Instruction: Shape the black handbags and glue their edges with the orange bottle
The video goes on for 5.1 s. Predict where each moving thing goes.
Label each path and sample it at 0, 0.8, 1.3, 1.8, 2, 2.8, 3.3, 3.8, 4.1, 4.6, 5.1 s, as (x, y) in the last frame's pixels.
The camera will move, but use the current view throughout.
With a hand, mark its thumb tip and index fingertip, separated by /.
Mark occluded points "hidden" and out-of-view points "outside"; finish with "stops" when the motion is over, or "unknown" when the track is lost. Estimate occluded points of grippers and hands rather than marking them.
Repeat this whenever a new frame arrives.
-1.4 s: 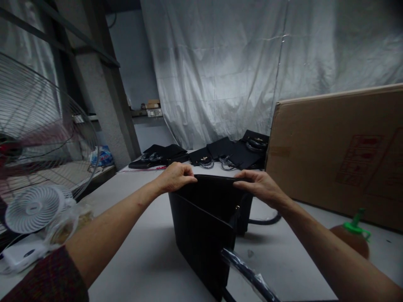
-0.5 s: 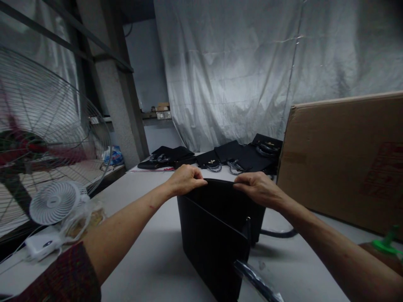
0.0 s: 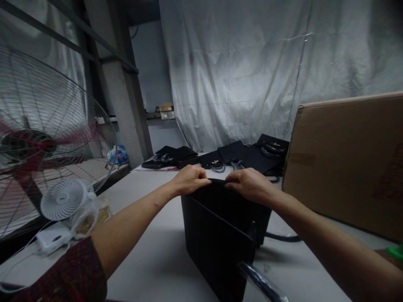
black handbag: (223, 233) (222, 234) (223, 234) (242, 233) (242, 234) (243, 234) (243, 235) (246, 236) (247, 237) (254, 234) (253, 239)
left hand: (210, 182)/(205, 185) (210, 182)/(205, 184) (210, 190)/(202, 177) (204, 193)/(207, 182) (207, 192)/(209, 185) (208, 188)/(207, 188) (208, 185)/(204, 186) (209, 186)/(206, 187) (208, 187)/(205, 187) (200, 197)/(203, 187) (207, 188)/(205, 188)
right hand: (228, 185)/(226, 185) (225, 184)/(226, 188) (218, 183)/(216, 186) (235, 187)/(233, 188) (235, 187)/(233, 189) (235, 187)/(233, 190) (233, 187)/(235, 193) (221, 185)/(217, 188) (218, 186)/(216, 187) (220, 184)/(219, 187) (221, 184)/(223, 190)

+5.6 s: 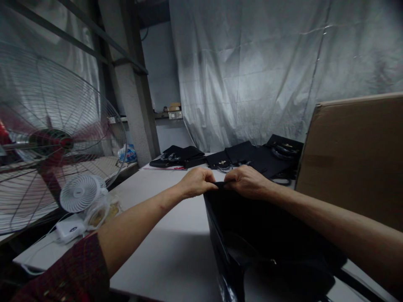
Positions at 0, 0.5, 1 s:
left hand: (218, 189)/(216, 187) (220, 179)/(219, 186) (213, 182)/(215, 189)
right hand: (227, 186)/(228, 189) (229, 182)/(226, 187) (235, 186)/(229, 187)

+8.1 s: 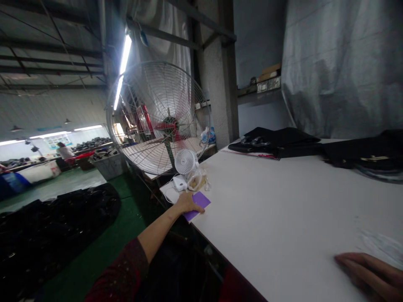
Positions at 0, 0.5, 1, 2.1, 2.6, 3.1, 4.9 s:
purple notebook: (196, 205) (197, 205) (210, 197) (243, 209) (236, 218) (236, 222) (232, 221)
left hand: (205, 211)/(197, 201) (201, 196)/(199, 194) (208, 188)/(205, 185) (238, 206)/(238, 198) (234, 211)/(230, 200) (245, 235)/(231, 202) (216, 219)/(225, 212)

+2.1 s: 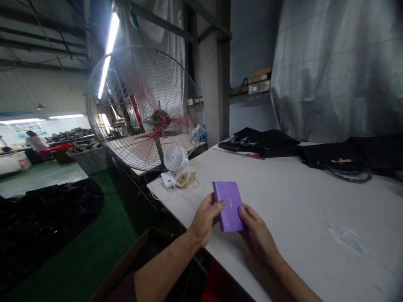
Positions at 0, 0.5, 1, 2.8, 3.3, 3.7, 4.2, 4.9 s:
purple notebook: (229, 206) (221, 215) (222, 219) (216, 218) (212, 217) (220, 222) (212, 225) (189, 205)
left hand: (224, 203)/(224, 195) (220, 208)/(217, 197) (229, 231)/(218, 199) (202, 216)/(211, 209) (195, 212)/(201, 210) (191, 215)/(207, 206) (209, 235)/(209, 216) (186, 203)/(187, 196)
right hand: (239, 208)/(233, 204) (231, 215)/(224, 211) (227, 220)/(224, 218) (230, 220)/(224, 212) (226, 219)/(222, 213) (224, 219)/(219, 213) (217, 223)/(212, 212) (217, 227)/(215, 220)

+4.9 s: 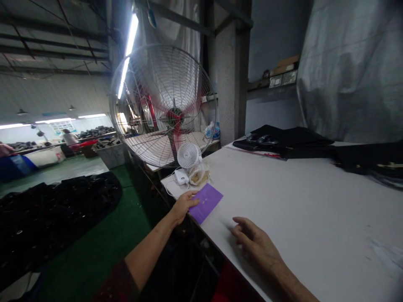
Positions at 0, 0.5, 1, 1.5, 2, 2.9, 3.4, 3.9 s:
purple notebook: (205, 203) (198, 203) (195, 199) (195, 199) (195, 199) (195, 199) (195, 199) hidden
left hand: (202, 201)/(202, 194) (193, 199)/(193, 194) (221, 188)/(221, 194) (289, 201)/(283, 208) (286, 203)/(283, 210) (290, 201)/(285, 210) (293, 200)/(287, 210) (300, 194)/(294, 200)
right hand: (235, 228)/(231, 221) (234, 235)/(229, 226) (239, 219)/(236, 233) (278, 205)/(269, 216) (261, 201)/(261, 217) (274, 196)/(276, 193) (297, 209)/(303, 209) (304, 206)/(309, 206)

